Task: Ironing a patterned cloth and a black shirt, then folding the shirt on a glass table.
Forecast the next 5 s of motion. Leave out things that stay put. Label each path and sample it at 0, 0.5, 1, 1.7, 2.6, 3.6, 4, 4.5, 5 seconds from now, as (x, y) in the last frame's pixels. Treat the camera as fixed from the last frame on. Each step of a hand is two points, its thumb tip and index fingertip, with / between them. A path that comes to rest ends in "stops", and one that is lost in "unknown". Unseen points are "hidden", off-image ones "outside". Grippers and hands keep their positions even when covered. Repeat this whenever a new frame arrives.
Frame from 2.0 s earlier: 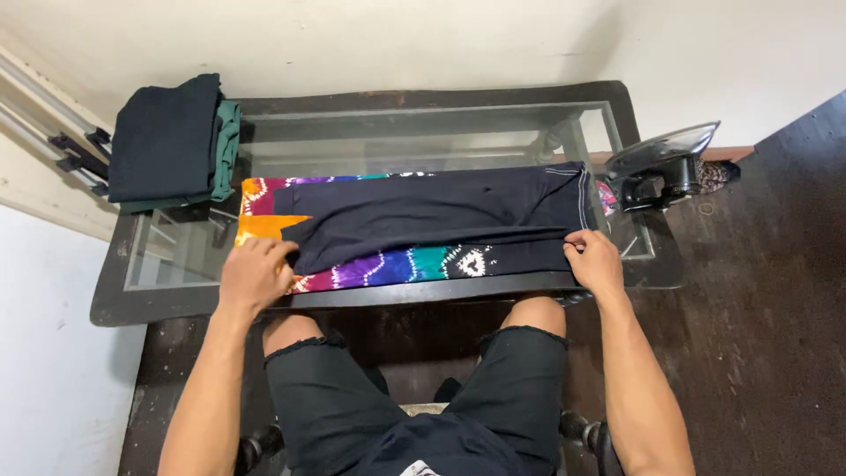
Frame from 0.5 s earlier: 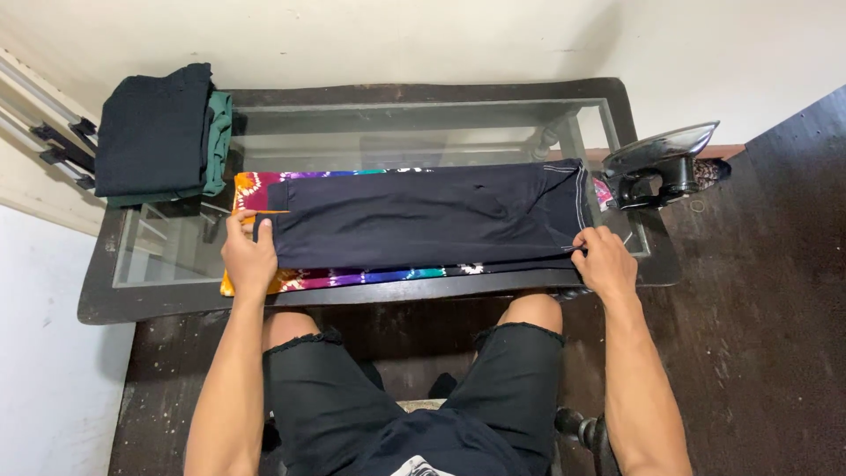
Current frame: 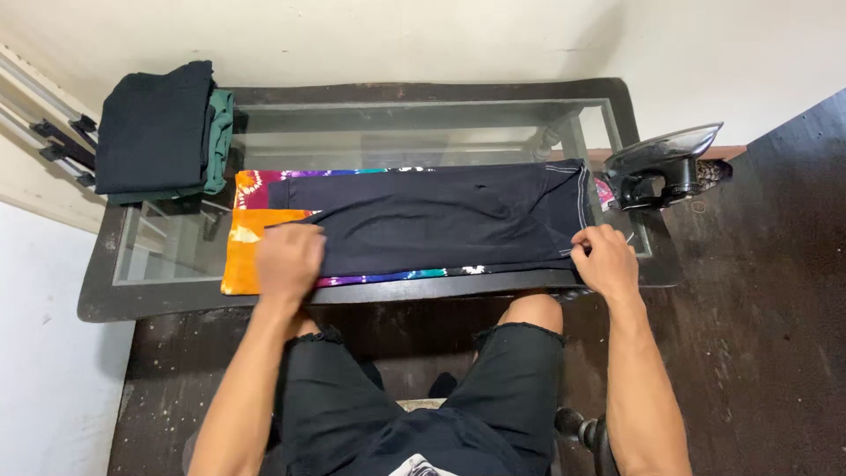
left hand: (317, 236)/(318, 229) (413, 264)/(409, 263) (452, 211)/(449, 210) (489, 178)/(472, 175) (469, 189)/(469, 174) (318, 209)/(314, 207) (349, 240)/(343, 218) (359, 249)/(335, 216) (358, 250)/(334, 217)
right hand: (577, 250)/(577, 245) (565, 254)/(567, 250) (545, 235)/(546, 232) (543, 238)/(545, 237) (542, 237)/(545, 235) (544, 235)/(546, 233) (540, 220)/(541, 210) (449, 214)/(462, 189) (446, 216)/(462, 190)

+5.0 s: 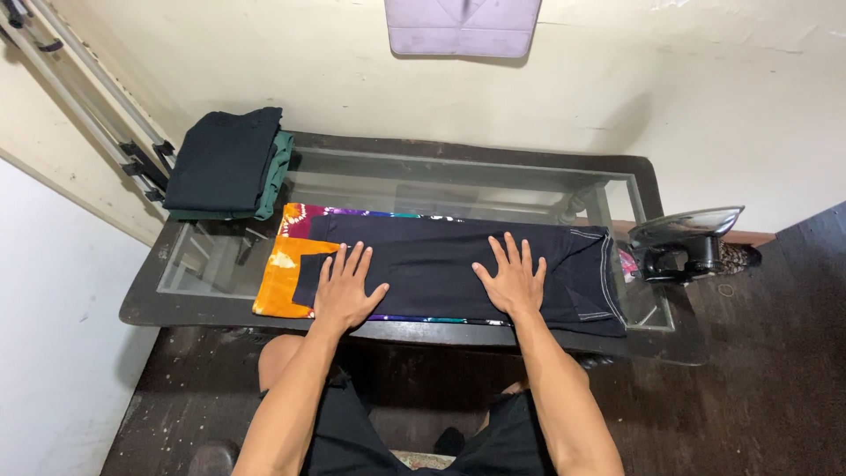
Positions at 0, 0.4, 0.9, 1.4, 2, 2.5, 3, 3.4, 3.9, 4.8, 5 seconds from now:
chrome and black clothes iron: (682, 243) (682, 243) (682, 243) (682, 243) (682, 242) (611, 246) (552, 286) (544, 285) (521, 251) (550, 289) (545, 279)
left hand: (387, 285)/(369, 251) (387, 284)/(369, 250) (400, 285)/(384, 253) (400, 290)/(388, 257) (404, 294)/(392, 258) (404, 294)/(392, 258) (404, 293)/(392, 258) (403, 294)/(392, 259) (404, 295)/(391, 259) (404, 296)/(392, 260) (406, 283)/(392, 259)
right hand: (475, 263)/(492, 240) (475, 261)/(492, 238) (500, 280)/(512, 251) (557, 274)/(563, 262) (675, 262)/(685, 268) (629, 244)/(649, 237) (549, 266)/(562, 255) (552, 275)/(550, 253) (526, 237)/(525, 212) (560, 282)/(554, 251) (554, 270)/(548, 241)

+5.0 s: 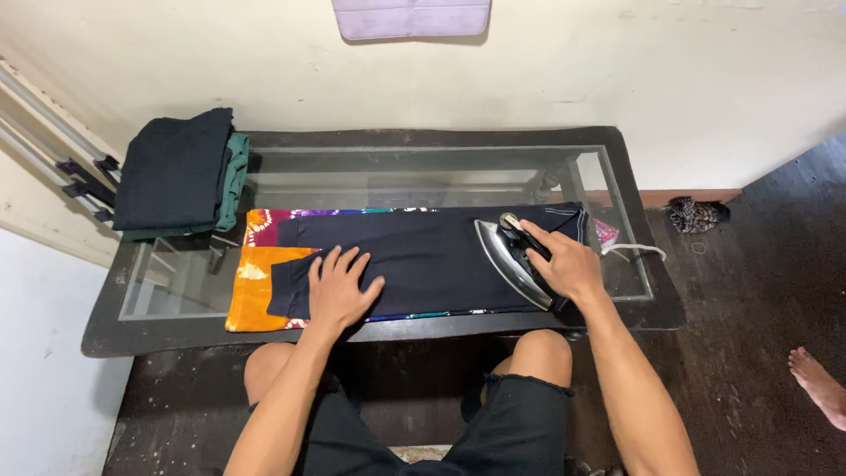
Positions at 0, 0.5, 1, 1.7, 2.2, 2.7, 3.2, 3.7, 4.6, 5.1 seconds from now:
chrome and black clothes iron: (522, 262) (533, 270) (531, 270) (504, 239) (526, 269) (488, 244) (506, 263) (488, 274) (461, 286) (440, 284)
left hand: (383, 280)/(367, 257) (473, 213)/(461, 211) (466, 209)/(452, 209) (463, 255)/(458, 230) (464, 257)/(453, 233) (405, 270)/(396, 244) (383, 276)/(373, 249) (380, 274)/(370, 247) (314, 284)/(298, 257) (286, 284)/(270, 285)
right hand: (531, 252)/(523, 223) (544, 262)/(533, 233) (539, 264)/(532, 238) (509, 228)/(502, 201) (540, 260)/(529, 228) (495, 233)/(487, 204) (523, 259)/(516, 230) (504, 272)/(505, 254) (481, 282)/(470, 263) (456, 281)/(450, 263)

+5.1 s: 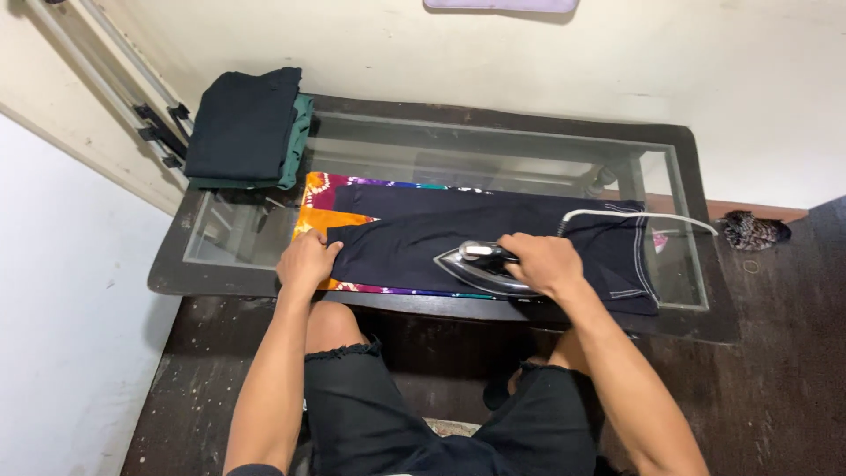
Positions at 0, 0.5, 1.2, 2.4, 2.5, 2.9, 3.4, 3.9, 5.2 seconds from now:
chrome and black clothes iron: (493, 267) (397, 265) (471, 275) (400, 271) (394, 264) (395, 263) (387, 250) (397, 252) (412, 231)
left hand: (340, 248)/(324, 248) (328, 244)/(321, 239) (333, 257)/(319, 237) (332, 227)/(330, 230) (333, 228)/(329, 232) (335, 230)/(332, 226) (335, 229)/(332, 226) (336, 231)/(332, 227) (388, 255)/(380, 226)
right hand: (509, 266)/(505, 247) (409, 263)/(405, 246) (490, 275)/(482, 255) (397, 258)/(404, 240) (389, 252)/(398, 235) (392, 252)/(399, 236) (380, 237)/(389, 221) (389, 237)/(400, 222) (405, 215)/(416, 196)

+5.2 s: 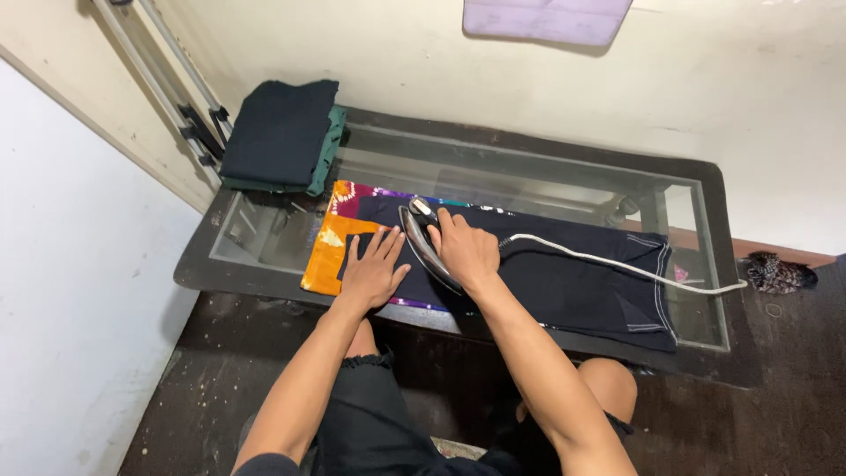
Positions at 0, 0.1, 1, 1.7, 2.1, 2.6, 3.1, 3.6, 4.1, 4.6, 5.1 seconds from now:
chrome and black clothes iron: (435, 245) (436, 246) (481, 266) (498, 278) (476, 244) (510, 281) (496, 246) (525, 274) (545, 279) stops
left hand: (409, 266)/(403, 238) (409, 266)/(402, 238) (425, 276)/(420, 246) (440, 228)/(437, 230) (439, 226)/(434, 228) (436, 225)/(434, 225) (463, 260)/(456, 234) (463, 262)/(457, 236) (463, 235)/(454, 223) (462, 234)/(461, 228) (481, 246)/(487, 231)
right hand: (430, 228)/(441, 211) (432, 230)/(442, 212) (483, 249)/(493, 234) (499, 264)/(505, 246) (476, 226)/(486, 213) (513, 269)/(522, 249) (496, 229)/(510, 217) (530, 260)/(536, 234) (552, 265)/(559, 243) stops

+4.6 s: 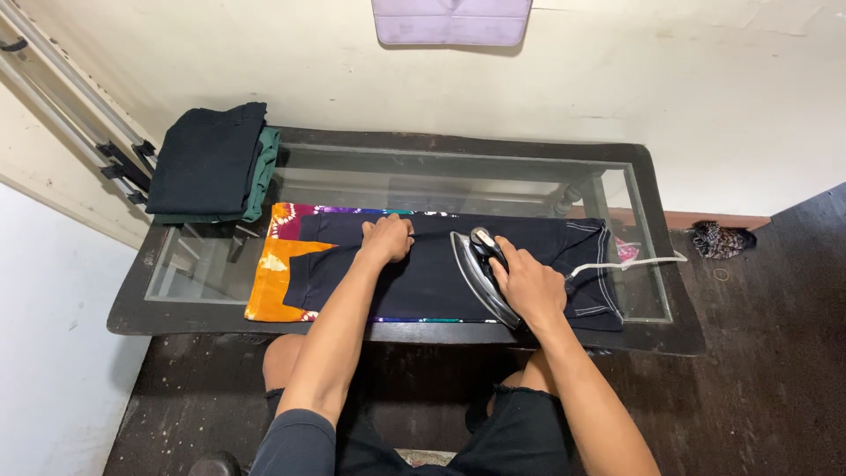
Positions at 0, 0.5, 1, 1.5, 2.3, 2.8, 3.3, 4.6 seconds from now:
chrome and black clothes iron: (488, 276) (485, 273) (474, 249) (471, 240) (524, 289) (524, 285) (523, 283) (515, 251)
left hand: (410, 242)/(409, 235) (426, 251)/(431, 236) (438, 272)/(438, 248) (437, 270)/(434, 246) (438, 270)/(434, 247) (480, 217)/(471, 218) (479, 218)/(474, 221) (475, 254)/(473, 235)
right hand: (494, 261)/(499, 241) (491, 257)/(496, 235) (476, 230)/(485, 214) (473, 220)/(481, 205) (532, 276)/(532, 254) (531, 272)/(531, 251) (530, 269)/(531, 251) (521, 234)/(525, 214)

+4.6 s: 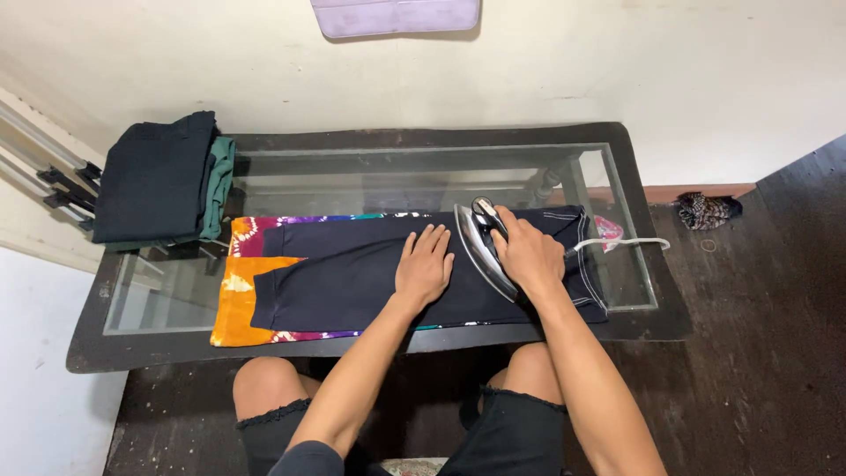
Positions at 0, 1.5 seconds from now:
chrome and black clothes iron: (490, 250) (516, 274)
right hand: (496, 232)/(498, 209) (525, 263)/(522, 236)

